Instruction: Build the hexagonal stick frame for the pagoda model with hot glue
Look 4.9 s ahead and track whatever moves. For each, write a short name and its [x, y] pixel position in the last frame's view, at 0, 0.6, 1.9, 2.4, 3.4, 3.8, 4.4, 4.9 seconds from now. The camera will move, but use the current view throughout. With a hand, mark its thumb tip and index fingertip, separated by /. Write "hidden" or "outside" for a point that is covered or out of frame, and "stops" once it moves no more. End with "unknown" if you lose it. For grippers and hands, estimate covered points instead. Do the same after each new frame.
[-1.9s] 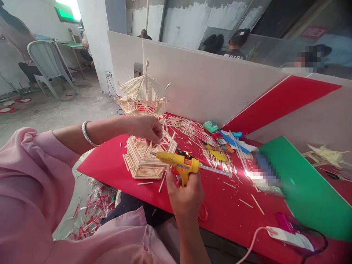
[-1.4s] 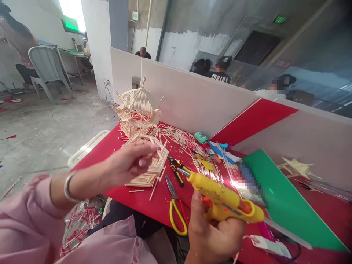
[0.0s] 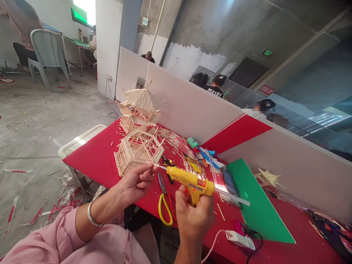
yellow hot glue gun: [194, 182] [194, 183] [193, 189] [198, 205] [195, 205] stops
short wooden stick: [158, 165] [158, 166] [160, 176] [159, 155] [156, 153] [156, 153] [154, 152] [153, 153]
left hand: [150, 164]/[152, 166] [154, 166]/[153, 168] [157, 180]/[162, 178] [156, 156]/[155, 158] [150, 151]/[150, 154] [148, 151]/[149, 153] [148, 150]/[147, 153] [147, 149]/[146, 152]
right hand: [185, 184]/[191, 187] [186, 185]/[191, 190] [188, 192]/[196, 191] [195, 215]/[196, 216] [162, 167]/[161, 162] [156, 158]/[157, 155] [154, 157]/[154, 154] [155, 155]/[154, 155]

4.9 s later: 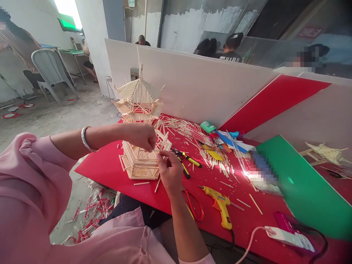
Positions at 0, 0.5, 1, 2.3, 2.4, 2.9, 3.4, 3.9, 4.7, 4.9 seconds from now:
short wooden stick: [156, 152] [157, 151] [156, 151] [142, 153] [143, 153] [143, 152] [143, 152] hidden hidden hidden
short wooden stick: [141, 183] [141, 183] [141, 183] [141, 183] [141, 183] [141, 183] [141, 183] [141, 183] [141, 183] [149, 192]
left hand: [148, 149]/[148, 152] [147, 148]/[147, 152] [147, 148]/[148, 152] [141, 153]/[141, 150] [141, 153]/[141, 153] [141, 152]/[142, 154] [142, 152]/[142, 154] [132, 158]/[132, 155] [141, 192]/[148, 193] [154, 196]/[155, 196]
right hand: [159, 154]/[158, 153] [159, 154]/[158, 154] [159, 154]/[158, 154] [147, 152]/[145, 148] [147, 151]/[145, 148] [148, 150]/[144, 149] [149, 150]/[145, 149] [158, 164]/[160, 159] [174, 196]/[173, 191] [215, 201]/[216, 195]

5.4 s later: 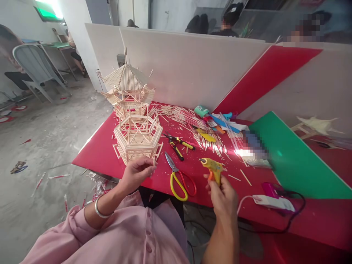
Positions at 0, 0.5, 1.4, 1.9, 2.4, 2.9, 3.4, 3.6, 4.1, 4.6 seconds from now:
yellow hot glue gun: [214, 168] [184, 158] [181, 157] [192, 168] [191, 170] [190, 169] [206, 168] [220, 176] [217, 178] [217, 178]
short wooden stick: [153, 164] [154, 160] [153, 160] [150, 160] [151, 161] [151, 161] [152, 166] [151, 172] [150, 127] [154, 127]
left hand: [156, 167]/[154, 168] [145, 162]/[149, 161] [144, 162]/[148, 162] [148, 161]/[145, 164] [151, 163]/[148, 165] [150, 162]/[147, 165] [151, 168]/[149, 170] [148, 171]/[146, 172] [137, 130]/[136, 130] [141, 124]/[136, 123]
right hand: [209, 178]/[208, 175] [180, 164]/[187, 164] [180, 164]/[184, 163] [184, 172]/[191, 176] [185, 175]/[190, 176] [185, 173]/[190, 174] [199, 174]/[207, 177] [212, 179]/[219, 185] [158, 162]/[155, 159] [152, 144]/[150, 142]

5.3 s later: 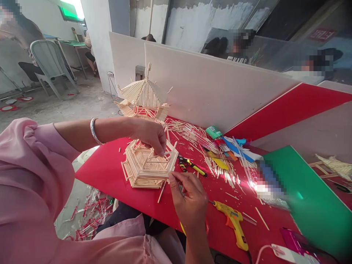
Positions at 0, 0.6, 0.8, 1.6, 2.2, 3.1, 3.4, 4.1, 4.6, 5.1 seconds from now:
short wooden stick: [164, 155] [165, 156] [165, 156] [165, 158] [164, 157] [161, 147] [169, 165] [186, 202] [189, 198] [189, 194]
left hand: [164, 159]/[159, 156] [163, 160]/[158, 158] [163, 161]/[158, 158] [162, 161]/[156, 160] [161, 163]/[157, 159] [157, 147]/[156, 146] unknown
right hand: [172, 176]/[170, 173] [172, 174]/[169, 171] [172, 167]/[170, 163] [170, 161]/[167, 159] [184, 179]/[183, 174] [192, 192]/[189, 187] [193, 207]/[193, 200] [196, 222]/[195, 199] [185, 181]/[195, 164] [185, 177]/[192, 162]

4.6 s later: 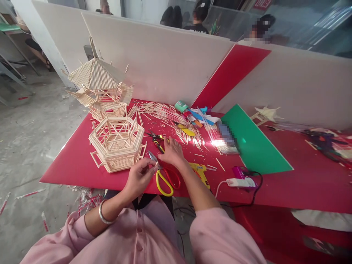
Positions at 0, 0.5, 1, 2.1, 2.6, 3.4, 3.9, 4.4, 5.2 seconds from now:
short wooden stick: [157, 165] [154, 162] [151, 167] [151, 171] [147, 178] [151, 181] [157, 178] [151, 173] [151, 176]
scissors with yellow and red handles: [162, 171] [162, 171] [162, 171] [162, 171] [162, 170] [176, 179] [169, 191] [167, 190] [165, 192]
left hand: [158, 168]/[158, 168] [160, 165]/[156, 165] [155, 165]/[151, 165] [154, 168]/[149, 170] [148, 175]/[150, 173] [155, 180]/[149, 180] [157, 176]/[159, 177] [153, 174]/[155, 181] [150, 176]/[152, 186]
right hand: [159, 155]/[166, 138] [160, 152]/[164, 138] [162, 153]/[164, 139] [164, 172]/[165, 167] [166, 171]/[167, 169] [168, 188]/[173, 184] [163, 199]/[169, 188] [163, 197]/[169, 192] [164, 198]/[167, 196]

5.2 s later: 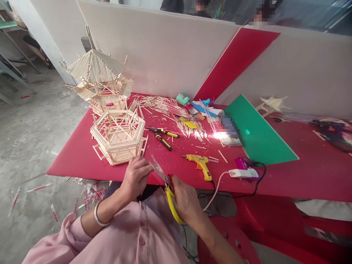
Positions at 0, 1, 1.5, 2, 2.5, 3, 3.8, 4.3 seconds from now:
short wooden stick: [152, 166] [154, 168] [154, 168] [153, 168] [151, 168] [150, 175] [126, 120] [125, 123]
scissors with yellow and red handles: [167, 182] [168, 183] [167, 183] [167, 182] [167, 183] [168, 169] [159, 162] [159, 162]
left hand: [151, 167]/[154, 176] [150, 167]/[152, 176] [155, 166]/[155, 173] [154, 166]/[154, 173] [150, 166]/[151, 175] [153, 173]/[154, 176] [123, 123]/[123, 125] [123, 125]/[122, 129]
right hand: [166, 189]/[169, 186] [169, 188]/[171, 188] [168, 189]/[171, 188] [169, 188]/[171, 188] [168, 189]/[170, 187] [171, 174]/[176, 172] [156, 165]/[157, 162] [157, 167]/[157, 164]

